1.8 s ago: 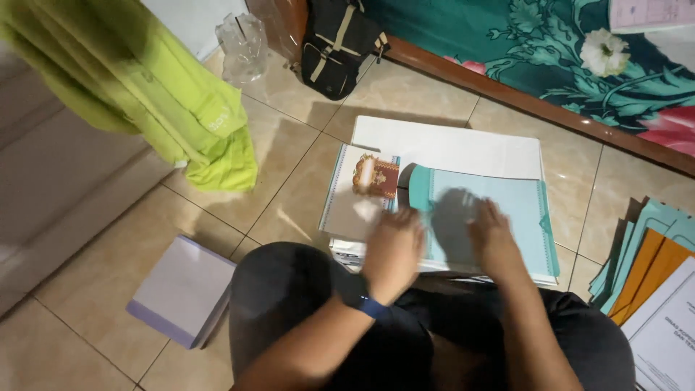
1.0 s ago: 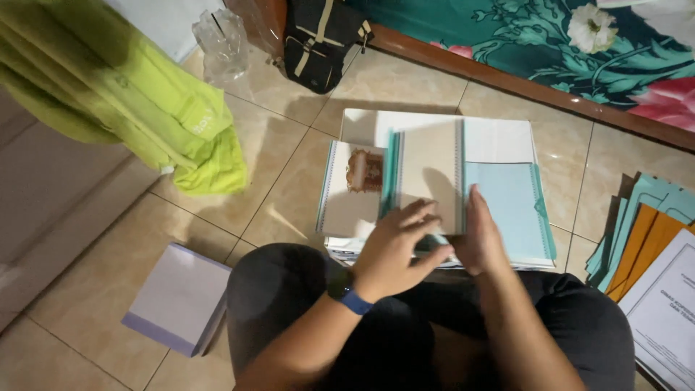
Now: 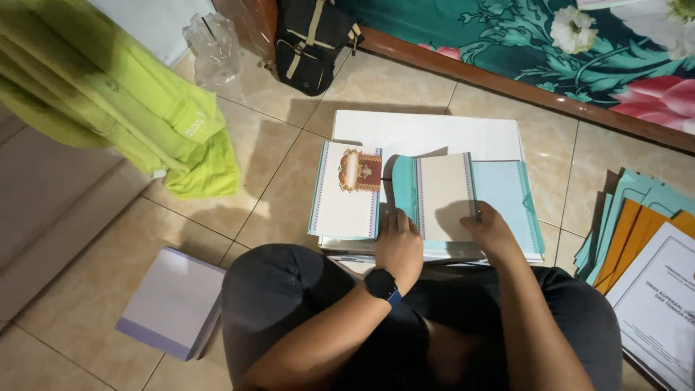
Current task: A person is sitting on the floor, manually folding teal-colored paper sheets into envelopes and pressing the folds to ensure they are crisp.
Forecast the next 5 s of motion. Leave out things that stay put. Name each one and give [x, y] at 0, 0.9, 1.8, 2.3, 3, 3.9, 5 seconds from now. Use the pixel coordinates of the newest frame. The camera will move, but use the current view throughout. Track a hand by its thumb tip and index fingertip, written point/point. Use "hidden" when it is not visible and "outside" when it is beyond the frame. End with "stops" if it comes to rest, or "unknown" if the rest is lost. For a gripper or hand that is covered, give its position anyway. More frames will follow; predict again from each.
teal and cream invitation card: [441, 198] [433, 199] [460, 206] [462, 206] [453, 205] [486, 199] [486, 199]
teal and cream invitation card: [346, 190] [346, 190] [346, 190] [346, 190] [346, 190] [359, 191] [441, 200]
left hand: [415, 234]/[407, 221] [406, 240]/[402, 223] [410, 243]/[404, 228] [411, 244]/[402, 227] [409, 240]/[402, 230] [349, 200]/[333, 189] [442, 243]/[416, 216]
right hand: [464, 220]/[473, 205] [415, 244]/[408, 217] [484, 219]/[504, 200] [460, 210]/[467, 186] [477, 219]/[501, 198] [372, 246]/[369, 216] [473, 212]/[476, 202]

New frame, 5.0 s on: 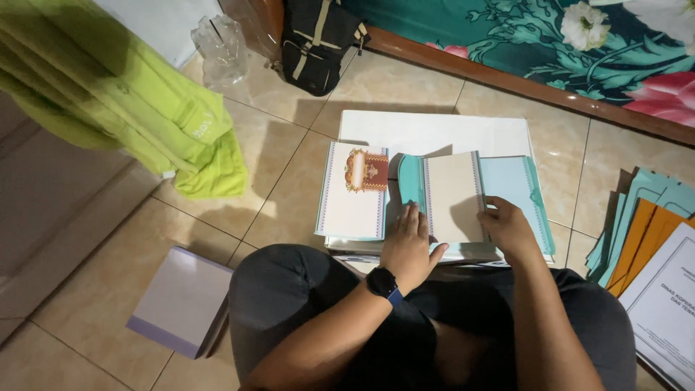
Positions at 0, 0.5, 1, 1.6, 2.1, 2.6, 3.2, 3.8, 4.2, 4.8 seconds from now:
stack of unfolded teal cards: [502, 195] [502, 195] [502, 195] [502, 195] [469, 208] [491, 204] [536, 191] [533, 188] [507, 191] [492, 206]
teal and cream invitation card: [447, 199] [444, 200] [438, 198] [466, 205] [467, 206] hidden hidden hidden hidden hidden
left hand: [448, 243]/[422, 216] [433, 236]/[413, 211] [421, 242]/[409, 214] [422, 244]/[406, 213] [432, 216]/[413, 202] [424, 205]/[414, 194] [440, 197]/[464, 160] [439, 195]/[450, 160] [423, 197]/[404, 177] [458, 219]/[447, 188]
right hand: [480, 212]/[484, 201] [480, 211]/[489, 199] [419, 225]/[423, 213] [515, 228]/[527, 234] [518, 209]/[533, 210] [546, 213]/[561, 197] [605, 203]/[602, 163] [594, 203]/[600, 167] [569, 196]/[575, 184] [547, 209]/[553, 197]

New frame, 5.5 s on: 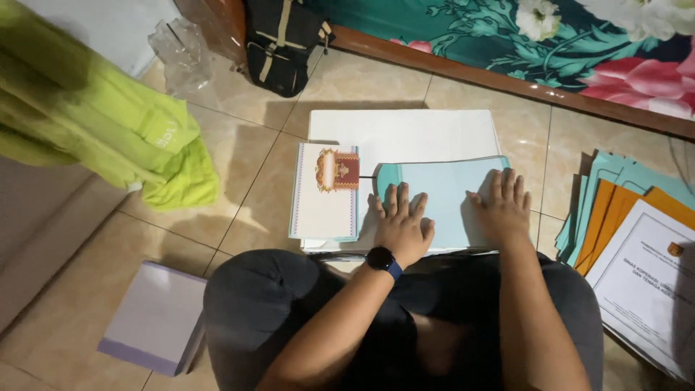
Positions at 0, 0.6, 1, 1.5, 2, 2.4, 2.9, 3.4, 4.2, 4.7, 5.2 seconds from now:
teal and cream invitation card: [325, 192] [328, 188] [328, 185] [387, 175] [431, 197] [427, 202] [425, 203] [419, 204] [421, 204] [453, 202] [451, 203]
left hand: [432, 222]/[423, 196] [298, 198]/[287, 198] [302, 195]/[296, 192] [401, 228]/[404, 222] [408, 237]/[407, 226] [404, 235]/[398, 224] [401, 234]/[396, 218] [399, 229]/[392, 214] [394, 239]/[392, 217] stops
right hand: [472, 191]/[497, 173] [347, 240]/[345, 208] [338, 245]/[335, 212] [429, 200]/[415, 190] [462, 222]/[464, 207] [458, 227]/[462, 210] [457, 229]/[460, 215] [444, 231]/[446, 206] [461, 217]/[457, 204] [436, 222]/[442, 196] [459, 196]/[472, 177]

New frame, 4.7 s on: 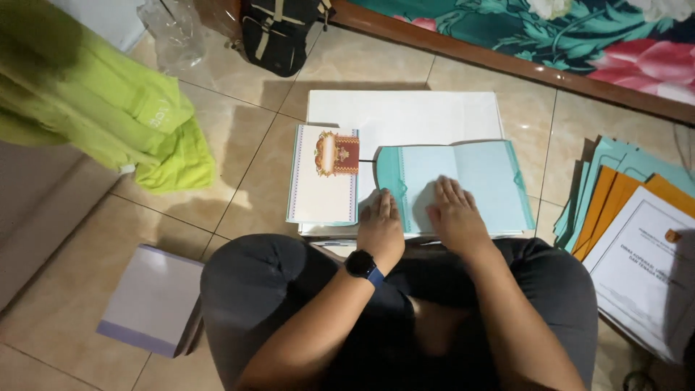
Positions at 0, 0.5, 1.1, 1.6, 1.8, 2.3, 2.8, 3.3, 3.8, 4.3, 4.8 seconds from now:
teal and cream invitation card: [454, 188] [451, 189] [484, 185] stops
teal and cream invitation card: [324, 175] [324, 175] [324, 175] [318, 173] [318, 163] [422, 163] [425, 185] [424, 187] [418, 188] stops
left hand: [394, 224]/[392, 200] [394, 225]/[394, 201] [308, 178]/[292, 180] [302, 178]/[288, 178] [318, 175]/[306, 163] [433, 233]/[424, 201] [418, 227]/[394, 206] [417, 225]/[392, 205] [397, 231]/[391, 213] stops
right hand: [436, 208]/[442, 181] [459, 182]/[472, 162] [359, 225]/[350, 196] [342, 227]/[336, 195] [353, 220]/[342, 194] [449, 193]/[465, 175] [456, 204]/[459, 188] [458, 204]/[459, 191] [416, 214]/[412, 192] [404, 233]/[401, 204] [407, 238]/[409, 214]

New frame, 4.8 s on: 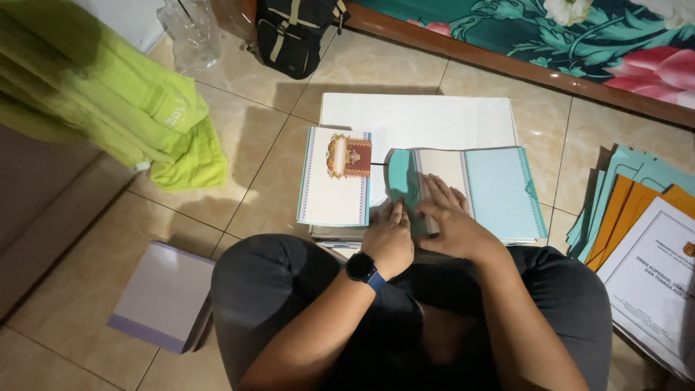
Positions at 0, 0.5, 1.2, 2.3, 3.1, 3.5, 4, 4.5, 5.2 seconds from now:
teal and cream invitation card: [432, 190] [457, 194] [461, 198] [462, 197] [480, 198] stops
teal and cream invitation card: [335, 177] [335, 177] [335, 177] [335, 177] [344, 184] [341, 180] [412, 174] [443, 193] [441, 193]
left hand: [409, 236]/[402, 213] [402, 237]/[399, 210] [408, 236]/[401, 213] [420, 234]/[411, 215] [333, 187]/[305, 165] [322, 184]/[306, 183] [420, 234]/[411, 201] [417, 222]/[413, 205] [402, 222]/[408, 196]
right hand: [418, 242]/[421, 217] [500, 208]/[519, 198] [447, 210]/[460, 185] [444, 211]/[454, 183] [361, 234]/[358, 201] [360, 233]/[358, 201] [439, 176]/[408, 177] [473, 207]/[476, 197] [467, 209]/[475, 200]

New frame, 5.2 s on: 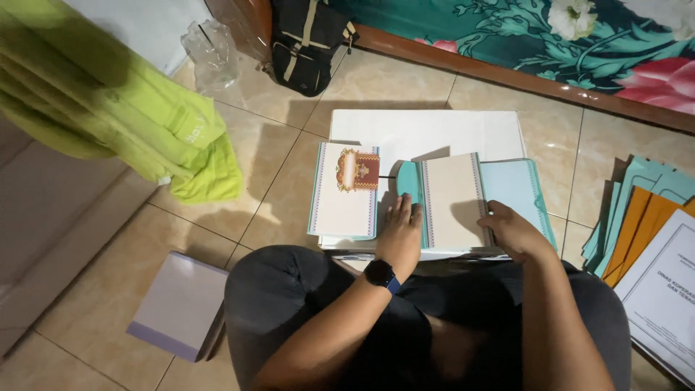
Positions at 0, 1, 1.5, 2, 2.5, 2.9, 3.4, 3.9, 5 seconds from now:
teal and cream invitation card: [447, 202] [433, 202] [479, 203] [482, 202] [484, 206] [475, 199] stops
teal and cream invitation card: [344, 190] [344, 190] [344, 190] [344, 190] [344, 190] [344, 190] [348, 186] [404, 181] [456, 197]
left hand: [411, 231]/[416, 206] [407, 233]/[411, 210] [425, 220]/[423, 208] [452, 196]/[445, 172] [445, 217]/[436, 192] [396, 221]/[396, 213] [325, 194]/[314, 196] [428, 222]/[426, 204] [425, 225]/[425, 210]
right hand: [475, 217]/[484, 208] [449, 217]/[453, 206] [478, 208]/[477, 186] [465, 191]/[469, 165] [496, 192]/[522, 174] [493, 197]/[520, 177] [369, 235]/[364, 203] [457, 179]/[432, 175] [492, 189]/[488, 190]

